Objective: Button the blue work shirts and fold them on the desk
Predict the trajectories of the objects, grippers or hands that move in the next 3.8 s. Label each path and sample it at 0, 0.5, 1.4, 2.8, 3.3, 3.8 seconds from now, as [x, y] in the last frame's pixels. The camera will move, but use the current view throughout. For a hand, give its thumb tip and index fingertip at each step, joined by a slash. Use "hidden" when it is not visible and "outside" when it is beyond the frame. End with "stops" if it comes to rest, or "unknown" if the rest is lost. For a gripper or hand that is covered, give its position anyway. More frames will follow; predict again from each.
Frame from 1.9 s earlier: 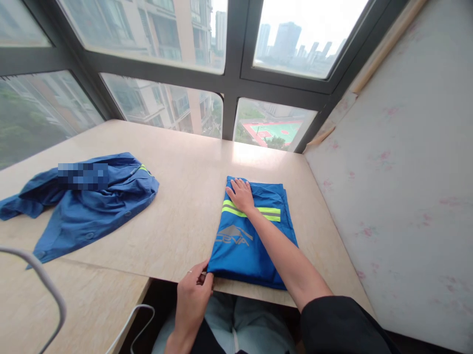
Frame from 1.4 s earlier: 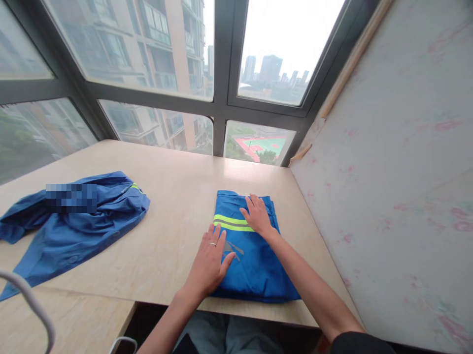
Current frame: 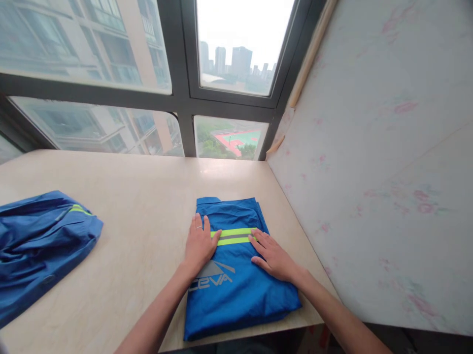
bright blue CEVA work shirt: [235, 262] [268, 263] [272, 253] [282, 246] stops
periwinkle blue button-up work shirt: [41, 246] [41, 246] [41, 246] outside [108, 238] [180, 247]
left hand: [219, 230]/[205, 216] [249, 218]/[236, 206] [253, 207]/[241, 197] [141, 259]/[148, 258] [170, 269]/[171, 270] [149, 252]/[151, 233]
right hand: [252, 259]/[247, 237] [283, 251]/[283, 233] [286, 240]/[291, 226] [46, 290]/[42, 279] [171, 215]/[166, 219] [239, 240]/[229, 242]

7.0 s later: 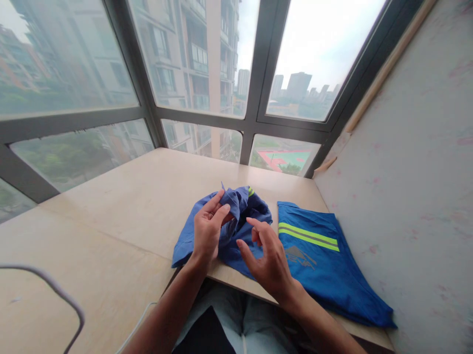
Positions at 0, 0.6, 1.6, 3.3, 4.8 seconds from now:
periwinkle blue button-up work shirt: [231, 224] [241, 196] [234, 74] [232, 217] [224, 229]
left hand: [231, 206]/[225, 189] [228, 135]/[230, 75] unknown
right hand: [241, 241]/[244, 217] [221, 214]/[243, 181] outside [259, 163]/[261, 162] [281, 174]/[284, 171]

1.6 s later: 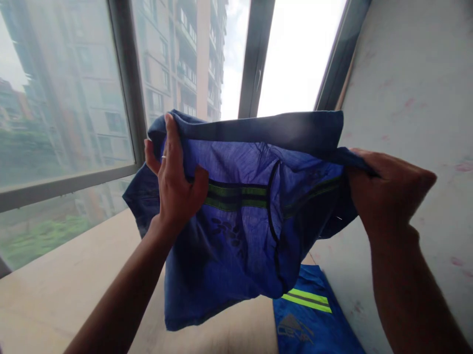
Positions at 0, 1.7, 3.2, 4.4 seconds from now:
periwinkle blue button-up work shirt: [236, 216] [228, 288] [217, 301] [218, 286]
left hand: [207, 172]/[180, 114] [199, 234]/[198, 234] [183, 230]/[177, 225] [199, 272]/[191, 261]
right hand: [346, 155]/[339, 153] [249, 225]/[251, 223] [268, 228]/[270, 225] [260, 246]/[262, 243]

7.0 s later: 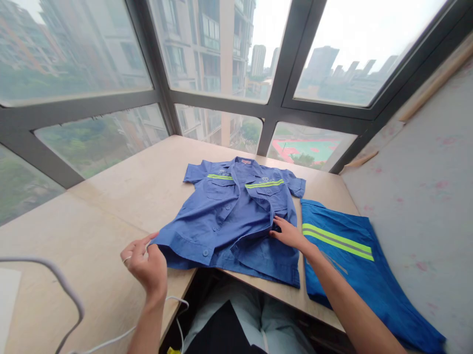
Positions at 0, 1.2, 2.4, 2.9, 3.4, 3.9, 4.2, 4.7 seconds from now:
left hand: [150, 246]/[157, 234] [232, 270]/[236, 270] [234, 281]/[233, 279] [239, 278]/[235, 282] [243, 270]/[237, 272] [244, 275]/[242, 280] [241, 273]/[241, 284] [242, 275]/[237, 291]
right hand: [270, 232]/[269, 220] [255, 246]/[246, 230] [243, 285]/[237, 257] [239, 285]/[236, 268] [254, 264]/[249, 265] stops

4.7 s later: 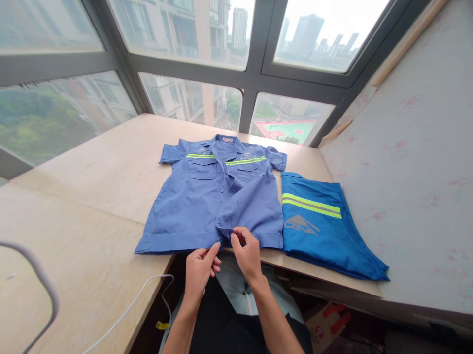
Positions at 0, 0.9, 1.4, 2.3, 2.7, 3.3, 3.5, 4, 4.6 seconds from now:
left hand: [223, 244]/[219, 258] [226, 234]/[222, 253] [230, 233]/[226, 247] [228, 233]/[228, 240] [224, 241]/[221, 243] [226, 234]/[227, 231] stops

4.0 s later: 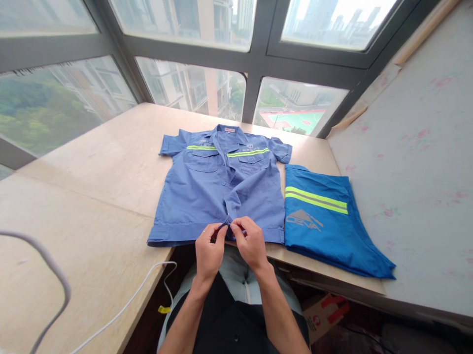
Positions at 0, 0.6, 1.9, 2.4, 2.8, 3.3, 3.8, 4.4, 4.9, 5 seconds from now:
periwinkle blue button-up work shirt: [225, 185] [224, 184] [225, 185] [224, 184] [222, 188] [219, 189] [217, 189] [221, 191] [217, 185] [218, 185]
left hand: [225, 227]/[226, 227] [223, 227]/[225, 226] [225, 228]/[228, 231] [213, 232]/[216, 228] [186, 230]/[187, 229] [189, 217]/[182, 207] [210, 210]/[209, 201] [223, 216]/[226, 205] [222, 215]/[219, 198] [218, 214]/[218, 198]
right hand: [234, 224]/[230, 230] [231, 226]/[228, 230] [232, 223]/[231, 226] [236, 226]/[232, 219] [245, 227]/[244, 215] [245, 235]/[244, 218] [238, 186]/[234, 179] [228, 159]/[232, 153] unknown

